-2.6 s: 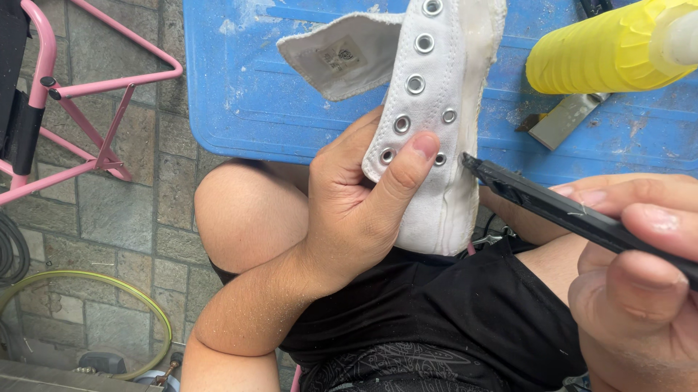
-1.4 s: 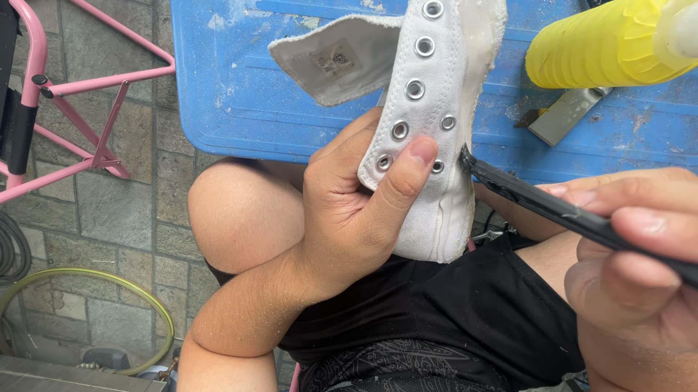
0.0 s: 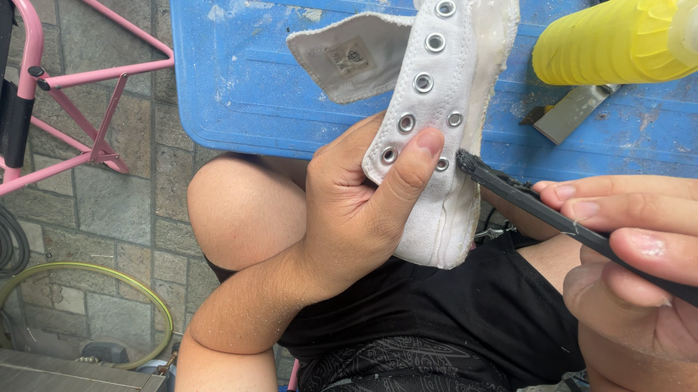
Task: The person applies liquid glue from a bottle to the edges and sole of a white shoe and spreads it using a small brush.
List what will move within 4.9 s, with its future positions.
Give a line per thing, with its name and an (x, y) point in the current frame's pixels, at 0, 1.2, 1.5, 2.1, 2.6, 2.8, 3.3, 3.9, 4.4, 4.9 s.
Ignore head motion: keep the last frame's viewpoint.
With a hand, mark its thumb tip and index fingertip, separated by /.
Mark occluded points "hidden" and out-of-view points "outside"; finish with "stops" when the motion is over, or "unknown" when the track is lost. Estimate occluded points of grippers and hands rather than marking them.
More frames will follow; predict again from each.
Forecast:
white canvas shoe: (445, 120) (446, 111) (443, 108) (449, 110) (444, 108) (441, 107) (432, 104) (428, 100) (418, 93) (389, 76)
small black brush: (578, 232) (568, 276) (560, 289) (578, 245) (565, 263) (561, 270) (548, 291) (530, 304) (508, 309) (588, 278)
left hand: (429, 148)/(444, 146) (437, 141)/(446, 130) (435, 138)/(445, 119) (436, 136)/(446, 108) (432, 132)/(448, 122) (431, 131)/(445, 117) (424, 122)/(436, 108) (420, 121)/(434, 111) (408, 109)/(428, 109) (376, 111)/(379, 79)
right hand: (631, 273)/(635, 220) (559, 279)/(599, 264) (556, 307)/(588, 284) (644, 276)/(619, 238) (562, 259)/(601, 243) (555, 251)/(589, 252) (541, 273)/(571, 278) (534, 319)/(563, 305) (510, 337)/(533, 315) (669, 304)/(655, 266)

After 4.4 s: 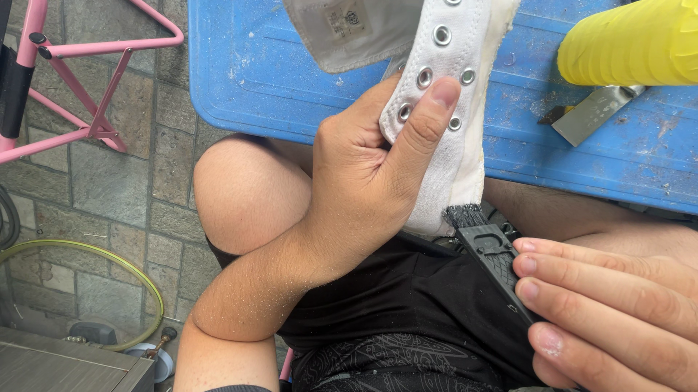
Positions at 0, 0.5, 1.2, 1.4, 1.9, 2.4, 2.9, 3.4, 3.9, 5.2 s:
white canvas shoe: (458, 78) (429, 58) (419, 57) (422, 60) (426, 60) (432, 64) (431, 64) (430, 65) (420, 63) (390, 70)
small black brush: (529, 310) (610, 282) (645, 240) (627, 267) (628, 267) (646, 276) (622, 280) (615, 290) (605, 296) (568, 315)
left hand: (449, 95)/(464, 97) (414, 95)/(416, 61) (456, 212)/(407, 69) (452, 218)/(410, 64) (456, 219)/(418, 55) (458, 221)/(423, 66) (454, 222)/(422, 59) (451, 220)/(417, 53) (446, 214)/(408, 55) (414, 212)/(367, 43)
right hand: (530, 339)/(555, 317) (696, 314)/(682, 274) outside (628, 283)/(687, 286) (657, 297)/(697, 279) (681, 296)/(697, 268) (669, 307)/(655, 282) (685, 320)/(638, 285) (654, 341)/(676, 330) (600, 299)/(613, 299)

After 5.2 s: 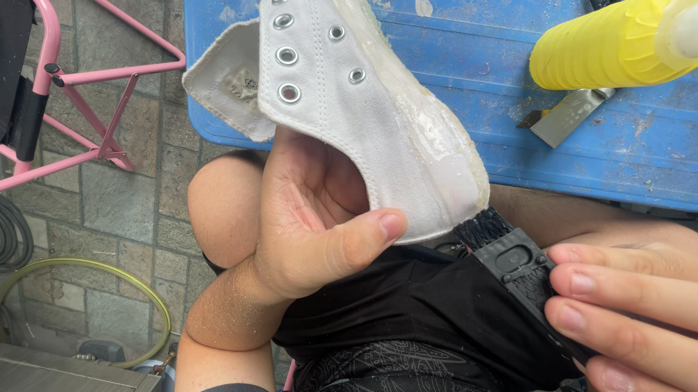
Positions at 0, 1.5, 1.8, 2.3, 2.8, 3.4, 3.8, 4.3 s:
white canvas shoe: (360, 93) (439, 332) (445, 206) (473, 258) (444, 242) (446, 237) (444, 239) (455, 243)
small black brush: (556, 318) (622, 175) (556, 125) (595, 129) hidden hidden hidden hidden
yellow glue bottle: (614, 46) (614, 46) (614, 46) outside outside outside outside outside
left hand: (386, 220)/(341, 68) (402, 336)/(423, 293) (386, 227)/(419, 172) (441, 289)/(459, 265) (448, 289)/(458, 269) (449, 272)/(462, 247) (446, 264)/(457, 243) (437, 247)/(451, 235)
right hand: (586, 301)/(598, 301) (670, 166)/(661, 146) outside/(557, 48) outside/(651, 36) outside outside outside outside/(693, 251)

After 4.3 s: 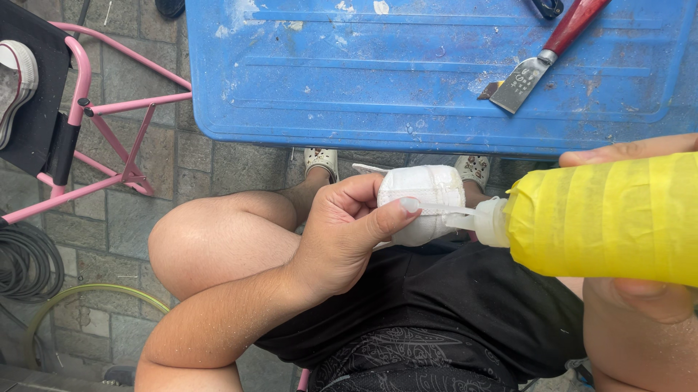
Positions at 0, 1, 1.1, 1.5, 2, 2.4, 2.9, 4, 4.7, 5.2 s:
white canvas shoe: (420, 203) (406, 210) (403, 211) (403, 213) (407, 209) stops
small black brush: hidden (504, 90) (510, 84) (515, 96) (605, 175) (543, 225) (539, 273) (538, 232) (532, 252) (538, 256)
yellow glue bottle: (609, 218) (493, 28) (500, 24) (484, 46) stops
left hand: (403, 206)/(417, 198) (394, 220)/(408, 214) (394, 225)/(406, 218) (396, 227)/(405, 227) (404, 228)/(415, 225) (410, 227)/(414, 232) (403, 212)/(413, 210) (403, 210)/(417, 201) (402, 213)/(414, 206) (401, 210)/(412, 205)
right hand: (639, 276)/(607, 169) (549, 15)/(460, 40) (555, 9)/(461, 43) (590, 23)/(462, 61) (633, 193)/(622, 191) (524, 231)/(543, 218) (516, 274)/(524, 244) (517, 220)/(540, 209) (510, 248)/(531, 228) (519, 258)/(540, 238)

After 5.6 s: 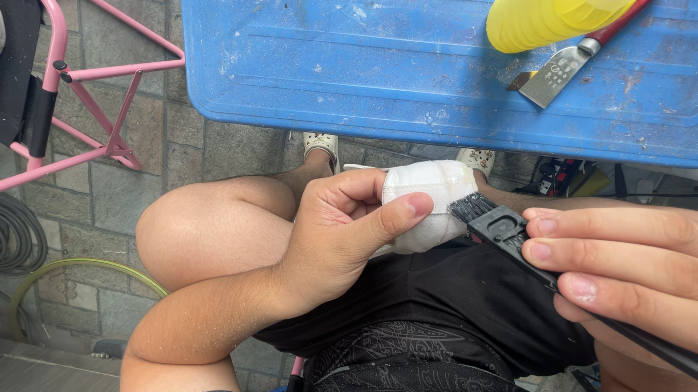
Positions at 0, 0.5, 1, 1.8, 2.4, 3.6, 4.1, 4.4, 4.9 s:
white canvas shoe: (425, 203) (426, 203) (424, 200) (414, 174) (354, 157) (419, 172) (436, 172) stops
small black brush: (573, 294) (562, 306) (564, 310) (518, 307) (656, 119) (642, 136) hidden hidden hidden
yellow glue bottle: (548, 17) (548, 17) (548, 17) (548, 17) (548, 17) (680, 36) (642, 76) (638, 78) (644, 84)
left hand: (415, 203)/(429, 198) (408, 198)/(423, 202) (403, 190)/(423, 186) (412, 216)/(430, 167) (381, 227)/(377, 176) (411, 145)/(433, 114) (429, 172)/(447, 132) stops
right hand: (547, 288)/(582, 269) (544, 292)/(577, 286) (571, 310)/(595, 296) (551, 294)/(554, 296) outside/(676, 121) outside/(663, 32) outside/(661, 40) outside/(657, 57) outside/(664, 55)

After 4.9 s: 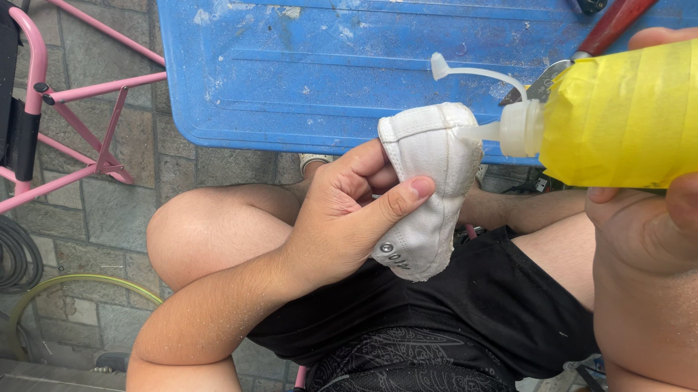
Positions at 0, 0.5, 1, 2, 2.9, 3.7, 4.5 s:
white canvas shoe: (430, 187) (429, 194) (425, 195) (421, 201) (413, 195) (413, 184) (424, 189)
small black brush: hidden hidden hidden hidden (600, 150) (541, 84) (642, 138)
yellow glue bottle: (622, 117) (620, 143) (615, 166) (611, 220) (644, 55) (561, 1) (550, 2)
left hand: (420, 188)/(436, 151) (416, 180)/(433, 141) (413, 173)/(429, 133) (400, 163)/(420, 131) (398, 164)/(421, 134) (397, 195)/(415, 165) (413, 207)/(430, 176)
right hand: (688, 186)/(649, 68) (679, 207)/(655, 90) (686, 230)/(647, 101) (626, 233)/(589, 204) outside/(621, 64) outside/(497, 36) outside/(651, 123)

